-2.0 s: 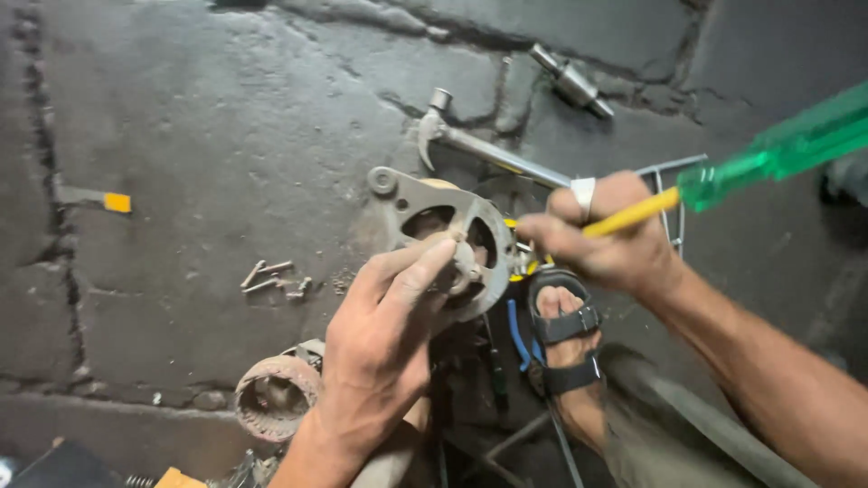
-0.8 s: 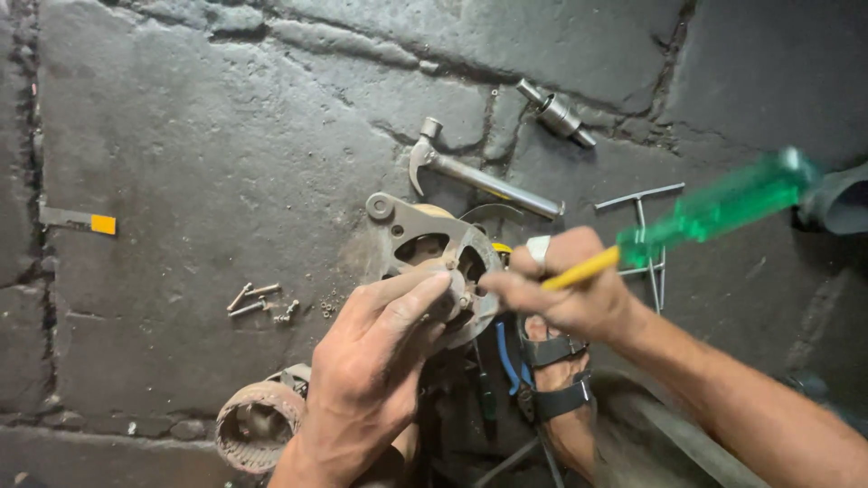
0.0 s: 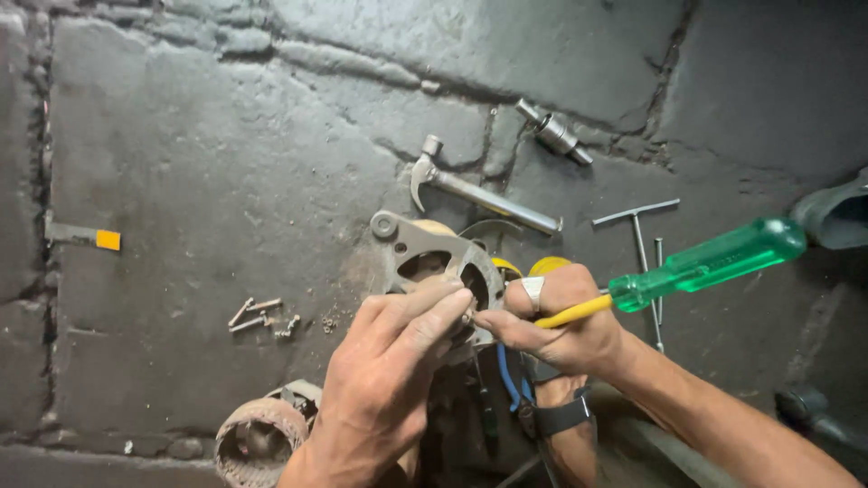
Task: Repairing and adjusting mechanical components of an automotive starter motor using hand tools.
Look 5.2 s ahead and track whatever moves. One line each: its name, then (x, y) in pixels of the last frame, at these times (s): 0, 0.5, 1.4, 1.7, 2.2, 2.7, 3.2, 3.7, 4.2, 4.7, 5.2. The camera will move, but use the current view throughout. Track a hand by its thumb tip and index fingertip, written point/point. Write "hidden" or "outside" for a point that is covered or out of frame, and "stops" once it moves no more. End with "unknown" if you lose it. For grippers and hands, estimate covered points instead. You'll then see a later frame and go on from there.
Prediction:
grey metal motor housing with shaft and yellow pulley: (439, 287) (438, 281) (435, 275) (434, 283) (436, 291) (445, 296) (450, 291) (435, 301) (438, 327) (443, 303) (454, 304)
green-handled screwdriver with yellow shaft: (617, 298) (627, 285) (699, 248) (646, 220) (588, 280) (600, 280) (606, 298) stops
dark green screwdriver with bare steel shaft: (486, 403) (486, 403) (486, 403) (486, 403) (486, 403) (486, 403) (492, 389) (520, 368) (599, 426) (376, 481) outside
left hand: (445, 340)/(465, 289) (442, 337)/(450, 288) (444, 331)/(462, 288) (472, 335)/(443, 292) (440, 321)/(410, 278) (431, 311)/(403, 276) (409, 305)/(392, 277) (391, 295)/(371, 271) (510, 356)/(451, 255) (525, 342)/(495, 237) (521, 321)/(501, 241)
right hand: (496, 305)/(540, 318) (505, 292)/(548, 315) (566, 261)/(575, 289) (564, 246)/(577, 276) (585, 303)/(606, 312) (593, 303)/(614, 309) (519, 420)/(508, 415) (556, 386)/(550, 359) (762, 432)/(755, 336) (608, 397)/(616, 347) (583, 392)/(593, 341)

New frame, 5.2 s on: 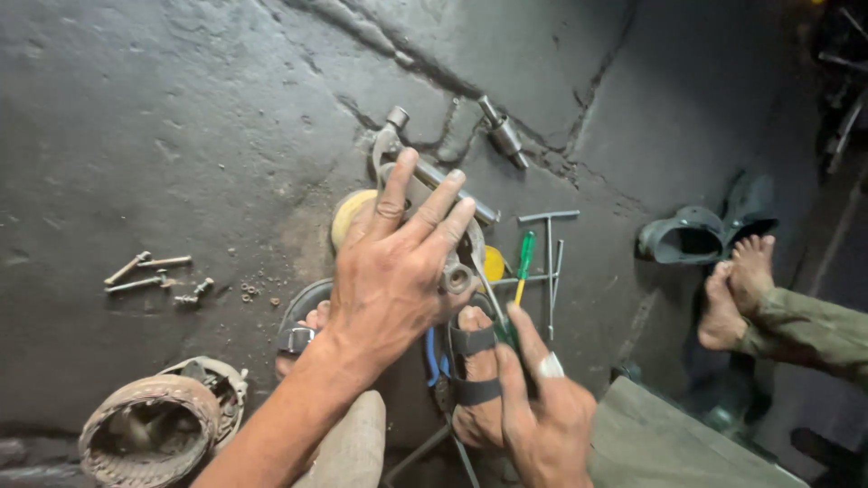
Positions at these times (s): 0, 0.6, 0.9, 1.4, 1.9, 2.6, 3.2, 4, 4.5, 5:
grey metal motor housing with shaft and yellow pulley: (427, 251) (426, 246) (424, 253) (424, 251) (401, 242) stops
dark green screwdriver with bare steel shaft: (503, 328) (488, 311) (468, 322) (491, 351) (512, 321) hidden hidden hidden hidden hidden
hacksaw blade piece with yellow end: outside outside outside outside outside outside (392, 278) (485, 357) (482, 396) (480, 354)
left hand: (465, 284)/(464, 206) (469, 298)/(464, 201) (472, 295)/(466, 201) (476, 295)/(463, 203) (321, 233)/(309, 171) outside (355, 326)/(367, 306) (431, 368)/(446, 345) (401, 336)/(419, 314) (445, 379)/(434, 370)
right hand: (504, 353)/(517, 308) (513, 342)/(524, 300) (502, 335)/(511, 292) (519, 354)/(530, 312) (543, 338)/(549, 303) (436, 409)/(441, 369) (483, 383)/(496, 329) (535, 346)/(552, 296) (504, 391)/(495, 388) (507, 353)/(492, 358)

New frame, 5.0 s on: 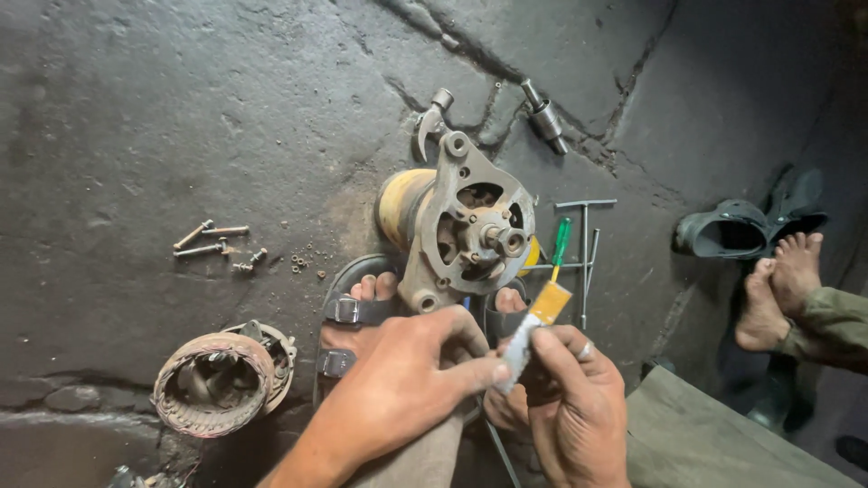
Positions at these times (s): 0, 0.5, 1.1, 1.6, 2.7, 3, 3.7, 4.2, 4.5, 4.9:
grey metal motor housing with shaft and yellow pulley: (468, 222) (468, 222) (479, 208) (477, 219) (469, 217) (470, 220) (468, 218) (472, 218) (483, 218) (471, 221)
hacksaw blade piece with yellow end: (530, 335) (558, 335) (565, 258) (555, 252) (551, 252) (551, 248) (552, 234) (560, 233) (571, 229) (544, 206)
left hand: (495, 357)/(481, 349) (513, 381)/(503, 361) (499, 265)/(491, 227) (496, 279)/(499, 177) (491, 275)/(497, 178) (492, 280)/(502, 184) (493, 278)/(506, 184) (491, 276)/(504, 179) (496, 266)/(483, 134) (500, 273)/(463, 127)
right hand: (547, 338)/(531, 342) (574, 358)/(572, 349) (546, 288)/(569, 258) (524, 261)/(525, 246) (528, 245)/(533, 232) (528, 246)/(533, 235) (529, 235)/(534, 220) (530, 227)/(534, 208) (532, 222)/(536, 204) (517, 209)/(520, 191)

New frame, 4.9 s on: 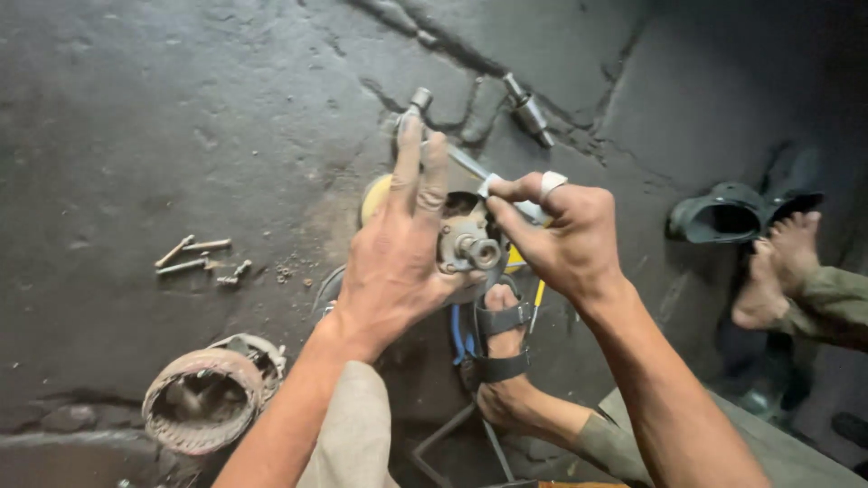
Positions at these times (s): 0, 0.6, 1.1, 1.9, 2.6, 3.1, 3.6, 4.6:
hacksaw blade piece with yellow end: (518, 205) (519, 214) (537, 228) (510, 203) (511, 206) (516, 203) (525, 205) (594, 285)
left hand: (490, 273)/(437, 130) (483, 264)/(431, 128) (487, 262)/(435, 129) (484, 266)/(456, 146) (469, 286)/(451, 131) (470, 281)/(453, 137) (468, 283)/(451, 133) (476, 283)/(498, 212)
right hand: (503, 208)/(505, 191) (496, 214)/(496, 196) (507, 220)/(507, 202) (493, 208)/(491, 190) (492, 213)/(490, 192) (487, 208)/(484, 187) (497, 203)/(497, 183) (610, 275)/(580, 244)

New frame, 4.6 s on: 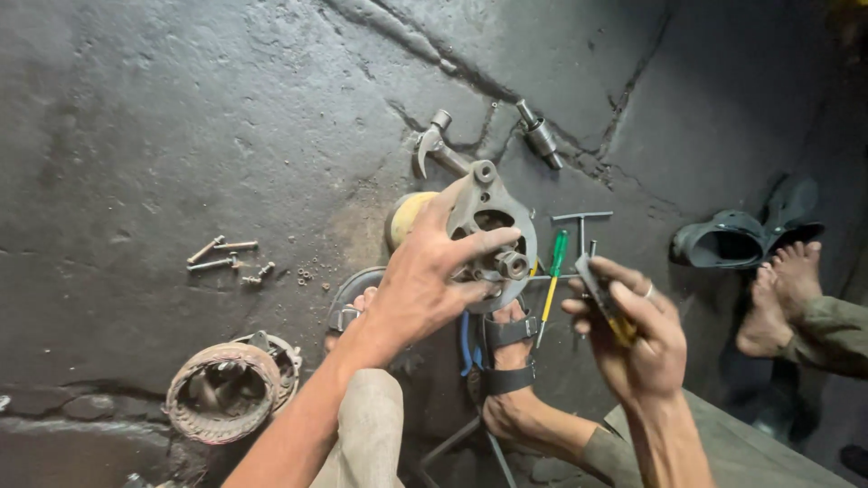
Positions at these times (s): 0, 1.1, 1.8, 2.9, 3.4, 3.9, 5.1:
hacksaw blade piece with yellow end: (605, 301) (565, 292) (543, 315) (540, 326) (548, 327) (551, 328) (595, 305)
left hand: (495, 293)/(521, 226) (484, 290)/(516, 253) (501, 295)/(512, 249) (509, 281)/(512, 244) (514, 272)/(510, 235) (518, 271)/(512, 233) (484, 242)/(479, 212)
right hand: (621, 291)/(592, 262) (535, 299)/(533, 295) (524, 310)/(524, 308) (519, 316)/(518, 318) (523, 312)/(519, 318) (520, 307)/(518, 316) (570, 304)/(567, 303)

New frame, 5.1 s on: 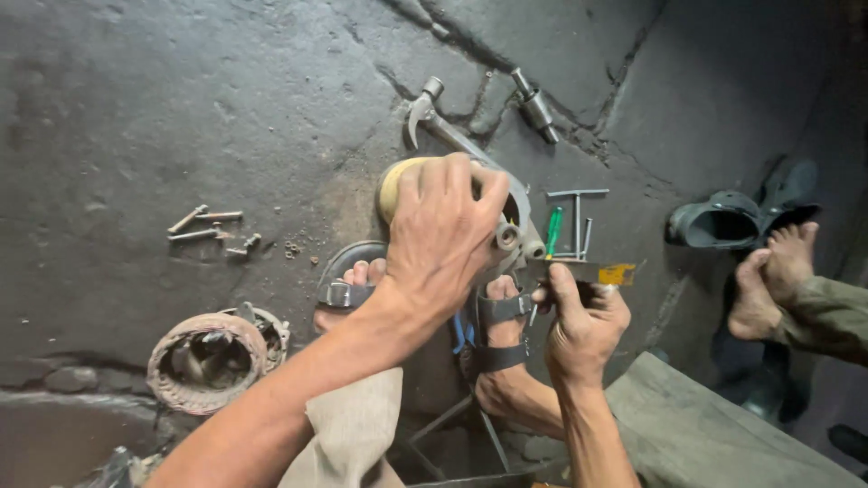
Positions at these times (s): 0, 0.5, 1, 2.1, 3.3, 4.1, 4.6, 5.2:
grey metal motor housing with shaft and yellow pulley: (468, 213) (465, 217) (467, 214) (463, 210) (458, 194) stops
hacksaw blade piece with yellow end: (586, 271) (559, 271) (552, 271) (553, 252) (586, 242) (556, 224) (532, 253) (545, 242)
left hand: (470, 206)/(465, 174) (484, 250)/(516, 172) (489, 249)/(517, 166) (486, 250)/(515, 164) (500, 197)/(437, 127) (485, 222)/(484, 133) stops
right hand: (560, 270)/(557, 269) (527, 257)/(529, 250) (526, 260)/(530, 251) (526, 263)/(525, 251) (545, 238)/(548, 231) (523, 231)/(527, 226) (513, 247)/(519, 241) (513, 246)/(516, 236)

